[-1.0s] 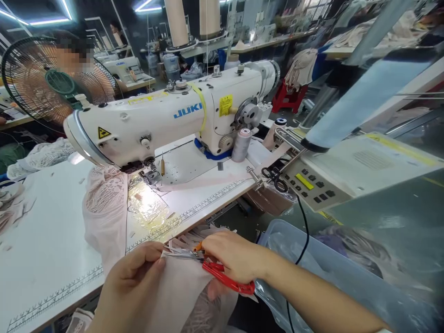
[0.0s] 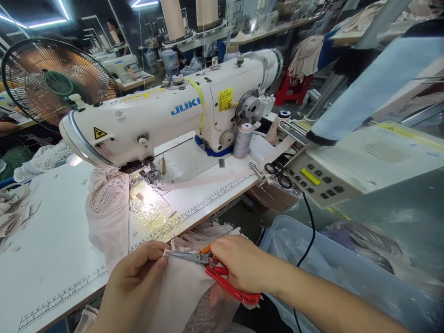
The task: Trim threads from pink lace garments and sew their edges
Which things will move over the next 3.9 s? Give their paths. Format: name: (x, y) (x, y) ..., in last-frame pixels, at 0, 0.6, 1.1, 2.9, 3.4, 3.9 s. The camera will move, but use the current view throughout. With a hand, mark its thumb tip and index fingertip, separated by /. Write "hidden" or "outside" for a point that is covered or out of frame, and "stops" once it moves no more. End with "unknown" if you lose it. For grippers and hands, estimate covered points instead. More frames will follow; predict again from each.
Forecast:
red and orange scissors: (207, 260) (205, 261) (210, 249) hidden (252, 253) (172, 275)
pale pink lace bra: (184, 298) (183, 300) (187, 306) outside outside outside
left hand: (165, 256)/(166, 263) (166, 257)/(166, 266) (166, 264)/(170, 273) outside outside outside/(63, 327)
right hand: (217, 279)/(219, 267) (212, 274)/(222, 271) (188, 298)/(196, 253) unknown

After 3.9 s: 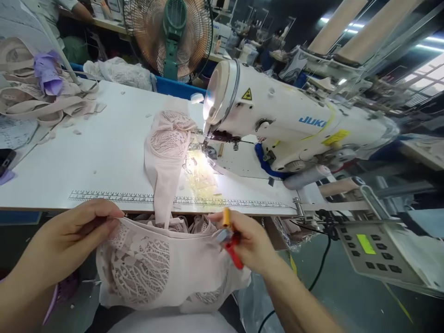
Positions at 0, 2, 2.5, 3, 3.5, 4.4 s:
red and orange scissors: (228, 237) (193, 264) (191, 245) (181, 253) (186, 254) (188, 251)
pale pink lace bra: (173, 268) (146, 282) (157, 277) (164, 276) (175, 285) (164, 279)
left hand: (113, 222)/(117, 216) (114, 245)/(119, 250) unknown
right hand: (221, 237)/(216, 232) (190, 264)/(195, 274) (188, 261)/(198, 254) (181, 264)/(199, 253) (184, 266)/(203, 251) (183, 263)/(196, 254)

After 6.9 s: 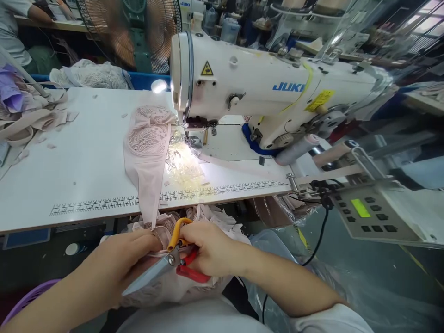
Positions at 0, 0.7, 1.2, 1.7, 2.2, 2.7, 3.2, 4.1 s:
red and orange scissors: (174, 256) (223, 226) (231, 234) (245, 237) (236, 229) (236, 221) (235, 218) (217, 232)
pale pink lace bra: (163, 285) (168, 259) (173, 262) (180, 259) (208, 251) (218, 254) (218, 251) (208, 241)
right hand: (180, 260)/(194, 250) (215, 235)/(230, 229) (220, 237)/(223, 235) (229, 235)/(234, 235) (224, 231)/(229, 226) (221, 229)/(228, 223) (225, 237)/(243, 221) (222, 245)/(226, 241)

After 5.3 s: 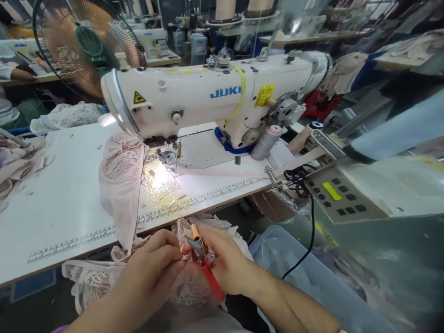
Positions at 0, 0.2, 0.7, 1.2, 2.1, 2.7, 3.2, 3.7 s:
red and orange scissors: (201, 255) (200, 265) (213, 281) (202, 258) outside outside outside (306, 266)
pale pink lace bra: (170, 296) (162, 311) (132, 331) (74, 277) (122, 309) outside outside (173, 298)
left hand: (178, 254)/(184, 268) (170, 272)/(181, 276) outside unknown
right hand: (182, 266)/(198, 257) (188, 272)/(197, 272) (201, 279)/(195, 281) (191, 249)/(186, 257) outside (148, 331)/outside outside (268, 282)/(281, 266)

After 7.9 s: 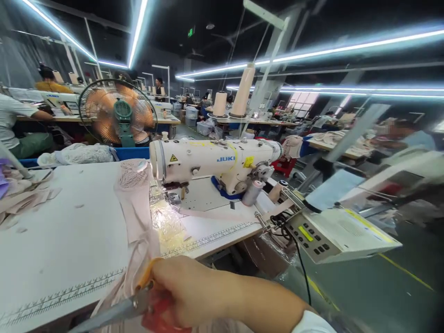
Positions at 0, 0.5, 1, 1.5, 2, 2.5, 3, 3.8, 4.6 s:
red and orange scissors: (144, 299) (152, 315) (128, 289) (118, 282) (114, 283) (119, 274) (157, 319) (140, 320) (227, 250)
pale pink lace bra: (135, 301) outside outside outside outside outside outside outside outside
right hand: (153, 329)/(154, 303) outside/(171, 312) (139, 307)/(150, 284) (135, 295)/(144, 279) (133, 291)/(141, 277) (134, 295)/(141, 278) outside/(181, 327) outside (210, 271)/(215, 275)

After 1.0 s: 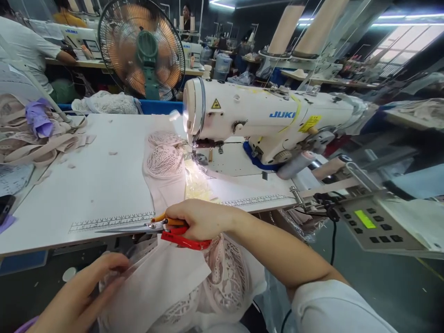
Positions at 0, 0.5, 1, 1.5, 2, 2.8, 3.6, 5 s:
red and orange scissors: (163, 228) (155, 221) (152, 221) (156, 215) (188, 254) (173, 252) (272, 214) (213, 263)
pale pink lace bra: (166, 282) (176, 274) (177, 272) (170, 273) (151, 278) (146, 283) (186, 280) (175, 296)
right hand: (174, 243)/(184, 228) (170, 233)/(179, 223) (168, 230)/(176, 221) (169, 233)/(176, 222) (195, 281)/(210, 265) (170, 279)/(187, 268) (247, 229)/(253, 234) (208, 273)/(219, 265)

